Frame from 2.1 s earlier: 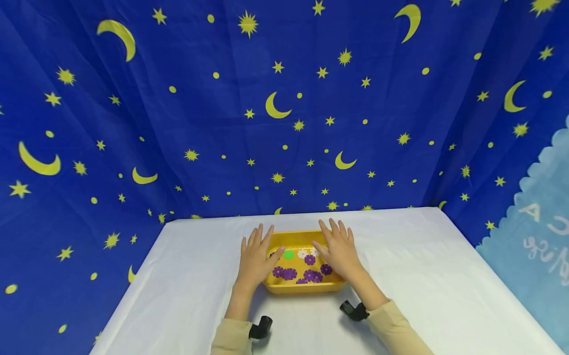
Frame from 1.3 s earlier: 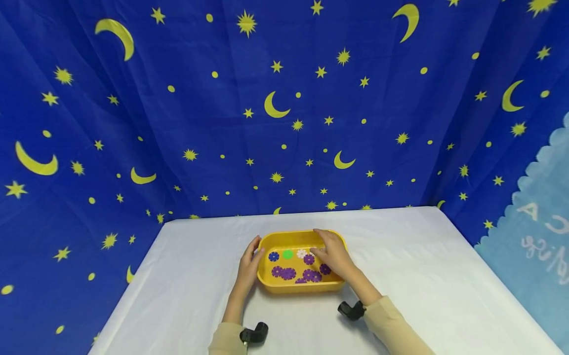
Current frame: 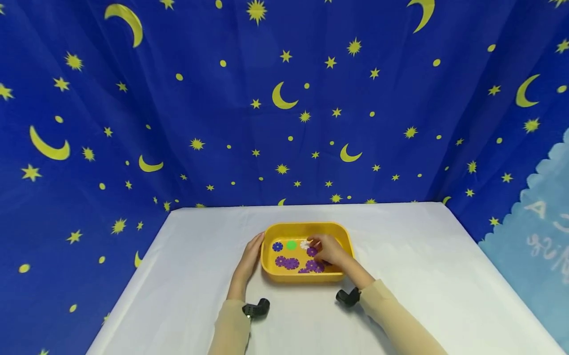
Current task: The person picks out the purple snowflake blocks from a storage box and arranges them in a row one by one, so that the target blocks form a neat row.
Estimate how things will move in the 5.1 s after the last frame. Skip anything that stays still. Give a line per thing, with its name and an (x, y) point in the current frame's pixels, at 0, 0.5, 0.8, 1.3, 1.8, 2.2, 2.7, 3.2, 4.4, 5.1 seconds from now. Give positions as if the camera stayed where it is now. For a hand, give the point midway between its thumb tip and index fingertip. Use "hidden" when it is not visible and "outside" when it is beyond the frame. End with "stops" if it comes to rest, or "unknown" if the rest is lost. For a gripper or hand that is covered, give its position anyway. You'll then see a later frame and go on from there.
purple snowflake block: (311, 251) (311, 251) (312, 252) (312, 254) (314, 252) (318, 242) (329, 230) (347, 225) (353, 240) (354, 243)
right hand: (308, 251) (308, 251) (308, 251) (307, 257) (308, 253) (312, 242) (326, 230) (346, 221) (351, 235) (353, 229)

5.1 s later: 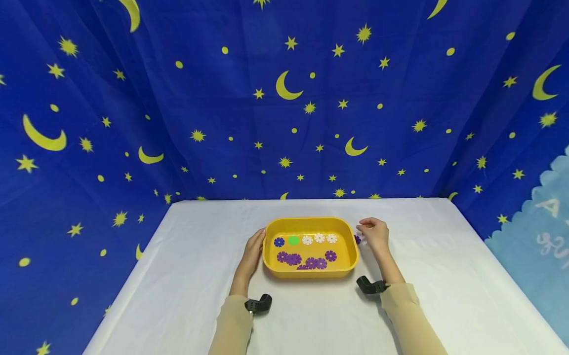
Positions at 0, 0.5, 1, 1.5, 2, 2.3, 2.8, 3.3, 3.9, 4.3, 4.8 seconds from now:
purple snowflake block: (311, 262) (311, 262) (311, 262) (311, 262) (311, 262) (311, 262) (311, 262) (312, 265) (311, 266) (309, 263) (320, 242)
right hand: (357, 226) (353, 217) (338, 222) (321, 235) (312, 247) (310, 253) (308, 262) (309, 267) (308, 268) (307, 259) (320, 236)

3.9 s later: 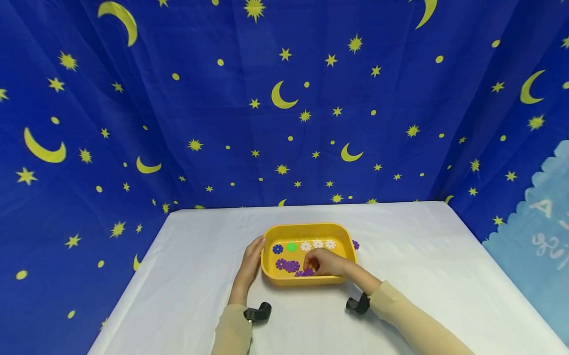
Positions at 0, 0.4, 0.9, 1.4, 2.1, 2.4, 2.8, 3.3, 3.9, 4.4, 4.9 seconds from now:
purple snowflake block: (309, 271) (308, 269) (318, 247) (344, 230) (361, 239) stops
right hand: (307, 274) (305, 265) (318, 241) (347, 225) (365, 234) (367, 237) (368, 241) (369, 232) (355, 227) (341, 232) (332, 237)

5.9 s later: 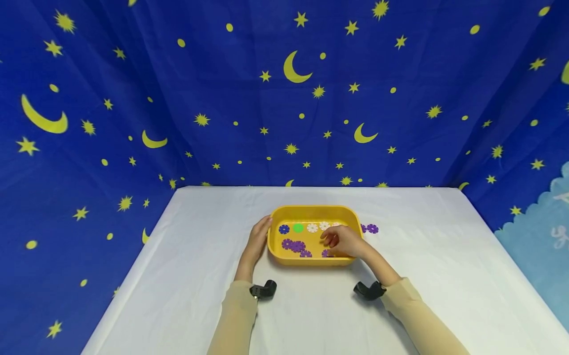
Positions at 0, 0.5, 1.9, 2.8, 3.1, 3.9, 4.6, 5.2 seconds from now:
purple snowflake block: (326, 253) (326, 253) (326, 254) (328, 252) (329, 240) (370, 218) (384, 226) (385, 227)
right hand: (323, 246) (322, 252) (319, 258) (321, 255) (321, 239) (371, 210) (383, 219) (387, 220)

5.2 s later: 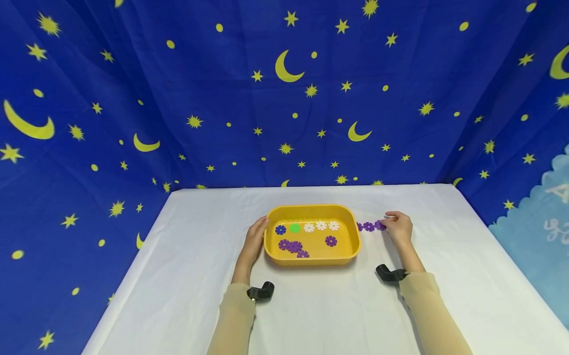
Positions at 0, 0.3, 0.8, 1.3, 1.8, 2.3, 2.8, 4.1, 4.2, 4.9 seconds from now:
purple snowflake block: (331, 241) (331, 241) (331, 241) (331, 241) (331, 241) (331, 241) (330, 243) (338, 223) (341, 220) (369, 216)
right hand: (382, 218) (383, 216) (373, 206) (347, 209) (327, 224) (324, 239) (325, 242) (333, 221) (338, 219) (368, 212)

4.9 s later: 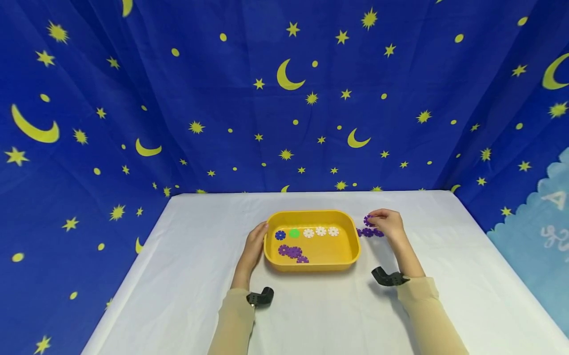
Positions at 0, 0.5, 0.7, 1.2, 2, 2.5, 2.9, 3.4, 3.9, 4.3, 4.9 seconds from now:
purple snowflake block: (369, 221) (383, 225) (386, 226) (390, 228) stops
right hand: (368, 217) (381, 222) (385, 224) (388, 227) (388, 219) (371, 211) (348, 212) (325, 217) (299, 227) (290, 239) (288, 251)

